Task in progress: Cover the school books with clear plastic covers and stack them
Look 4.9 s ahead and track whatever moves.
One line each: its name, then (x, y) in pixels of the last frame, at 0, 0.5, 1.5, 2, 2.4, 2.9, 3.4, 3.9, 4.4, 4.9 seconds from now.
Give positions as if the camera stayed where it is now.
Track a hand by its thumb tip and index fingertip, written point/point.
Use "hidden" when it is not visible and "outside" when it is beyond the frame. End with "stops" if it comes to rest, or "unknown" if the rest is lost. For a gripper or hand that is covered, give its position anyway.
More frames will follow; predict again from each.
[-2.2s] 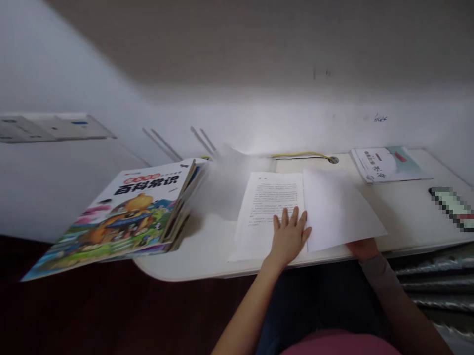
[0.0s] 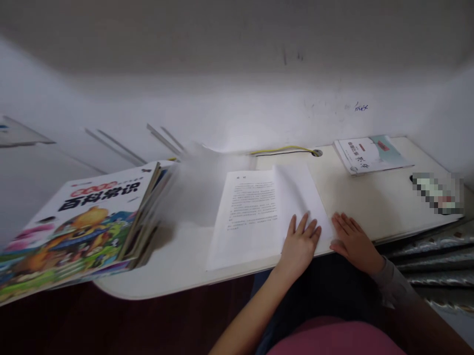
left hand: (316, 238)/(322, 229) (318, 240)/(323, 231) (322, 246)/(325, 234) (327, 221)/(322, 203) (327, 220)/(325, 203) (323, 215)/(325, 202) (319, 188)/(316, 178) (312, 179)/(315, 170) (326, 239)/(317, 213) (324, 237)/(319, 216)
right hand: (331, 246)/(330, 220) (331, 245)/(333, 217) (329, 244)/(328, 222) (330, 241)/(332, 216) (337, 234)/(336, 213) (335, 235)/(331, 216) (336, 235)/(330, 218) (335, 235)/(330, 217) (338, 229)/(334, 212) (338, 223)/(338, 205)

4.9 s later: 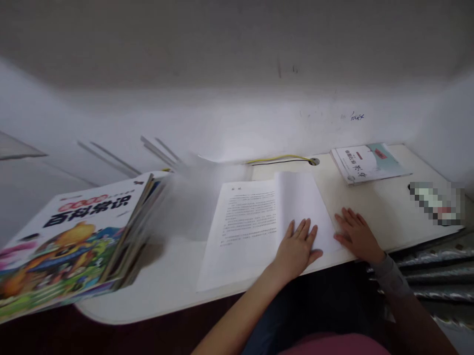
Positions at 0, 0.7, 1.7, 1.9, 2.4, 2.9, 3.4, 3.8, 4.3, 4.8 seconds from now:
pink world history atlas: (273, 226) (275, 226) (279, 224) (281, 224) (285, 224) (284, 223) (283, 225) (284, 224) (287, 222) (271, 219)
clear plastic book cover: (280, 227) (280, 227) (280, 227) (280, 227) (280, 227) (280, 227) (277, 233) (282, 230) (285, 227) (255, 231)
left hand: (321, 251)/(317, 228) (329, 247)/(323, 221) (255, 253)/(243, 235) (257, 253)/(244, 235) unknown
right hand: (336, 235)/(336, 216) (336, 235)/(337, 215) (301, 266)/(305, 242) (302, 269)/(309, 242) (303, 273)/(315, 242) (294, 266)/(304, 234) (291, 244)/(297, 221) (293, 241)/(299, 217) (297, 239)/(303, 216) (271, 206)/(270, 193)

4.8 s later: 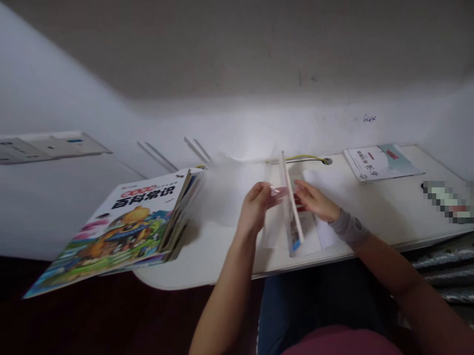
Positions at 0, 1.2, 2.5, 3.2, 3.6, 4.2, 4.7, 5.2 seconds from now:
pink world history atlas: (292, 205) (337, 202) (332, 205) (331, 203) (328, 197) (329, 202) (324, 205) (323, 205)
clear plastic book cover: (284, 207) (302, 209) stops
right hand: (292, 193)/(290, 184) (355, 193)/(351, 189) (360, 208)/(357, 197) (348, 248)/(357, 228) (315, 264)/(309, 247) (304, 240)/(297, 220) (288, 243)/(285, 226) (290, 242)/(285, 235)

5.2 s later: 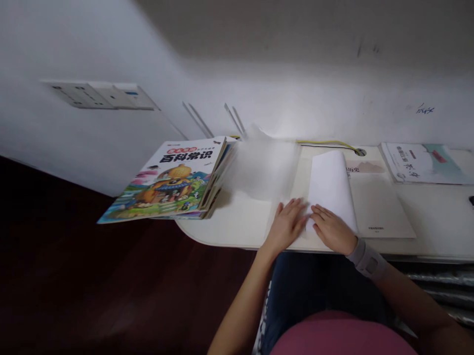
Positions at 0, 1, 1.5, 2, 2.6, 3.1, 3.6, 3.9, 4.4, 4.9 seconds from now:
left hand: (304, 218)/(305, 205) (300, 220)/(308, 211) (300, 216)/(304, 202) (302, 219)/(305, 205) (315, 244)/(316, 232) (313, 242)/(315, 233) (313, 242)/(316, 232) (313, 242)/(316, 233) (312, 242)/(316, 234) (310, 242)/(312, 230)
right hand: (314, 226)/(309, 217) (319, 233)/(305, 229) (316, 236)/(304, 230) (314, 238)/(305, 236) (318, 232)/(306, 233) (308, 219)/(300, 201) (306, 192)/(304, 177) (307, 186)/(303, 175) (305, 172)/(303, 164) (337, 203)/(335, 182)

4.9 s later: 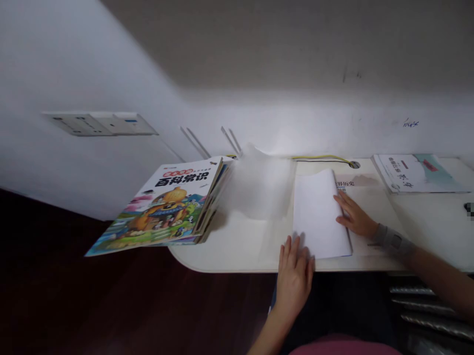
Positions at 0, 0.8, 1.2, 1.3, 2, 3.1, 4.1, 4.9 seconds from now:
pink world history atlas: (344, 213) (341, 214) (340, 214) (340, 213) (338, 215) (335, 214) stops
left hand: (310, 262)/(311, 249) (345, 272)/(327, 241) (342, 271)/(323, 241) (342, 272)/(322, 242) (337, 272)/(317, 244) (342, 254)/(319, 229) (333, 254)/(310, 230) (343, 271)/(322, 238)
right hand: (335, 218)/(332, 196) (333, 238)/(328, 212) (333, 239)/(328, 212) (333, 240)/(328, 212) (333, 239)/(327, 213) (333, 235)/(329, 209) (333, 229)/(330, 207) (333, 230)/(330, 209)

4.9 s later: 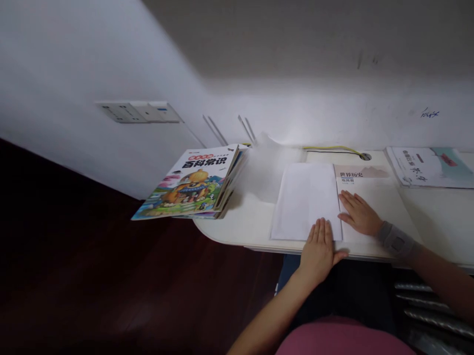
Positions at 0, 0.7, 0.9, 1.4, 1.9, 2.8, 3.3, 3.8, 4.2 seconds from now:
pink world history atlas: (338, 202) (336, 204) (336, 203) (329, 207) (328, 207) (384, 200) (369, 210) (353, 226) (356, 214)
clear plastic book cover: (338, 204) (338, 204) (338, 204) (331, 208) (323, 208) (369, 201) (361, 212) (347, 224) (349, 211)
left hand: (345, 255)/(327, 224) (272, 251)/(269, 232) (270, 251)/(271, 230) (267, 230)/(252, 210) (277, 199)/(271, 187) (396, 196)/(391, 182) (363, 218)/(354, 195) (357, 245)/(348, 226) (364, 243)/(360, 228)
right hand: (339, 217)/(337, 198) (301, 248)/(295, 231) (298, 254)/(293, 231) (301, 255)/(302, 223) (318, 253)/(319, 226) unknown

